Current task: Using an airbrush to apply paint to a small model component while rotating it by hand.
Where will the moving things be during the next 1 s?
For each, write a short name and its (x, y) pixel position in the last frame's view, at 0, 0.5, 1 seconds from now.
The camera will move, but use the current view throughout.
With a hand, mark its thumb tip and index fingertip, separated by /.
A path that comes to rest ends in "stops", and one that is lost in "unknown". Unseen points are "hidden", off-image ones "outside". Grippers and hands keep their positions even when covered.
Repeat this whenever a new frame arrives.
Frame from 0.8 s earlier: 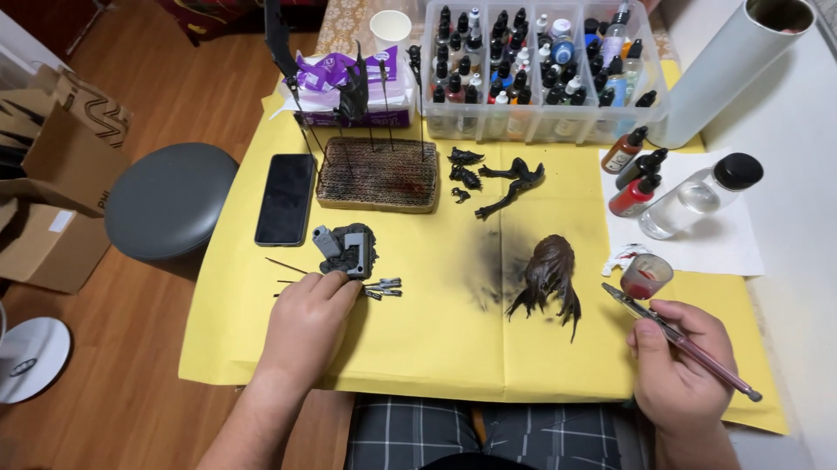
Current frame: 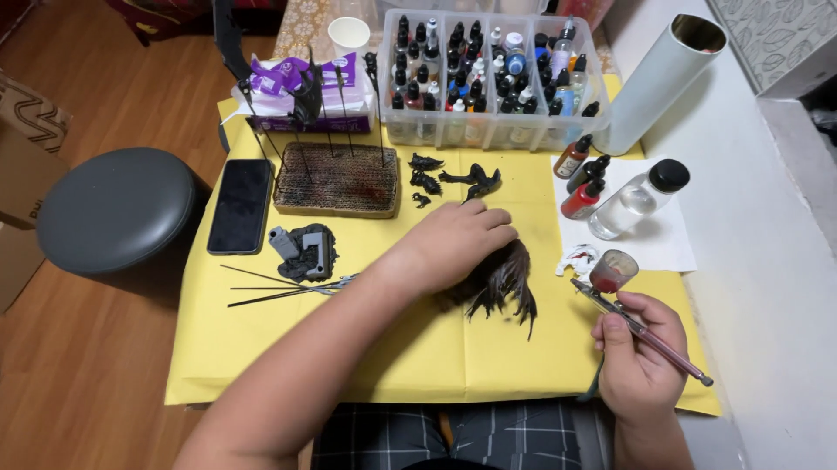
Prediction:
dark brown model cape piece: (504, 274) (504, 286) (477, 266)
airbrush with red handle and paint cup: (636, 328) (648, 339) (624, 330)
left hand: (485, 246)/(503, 240) (493, 263)/(519, 263) (457, 289)/(445, 265)
right hand: (615, 316)/(621, 298) (628, 328)/(637, 310) (603, 320)/(608, 302)

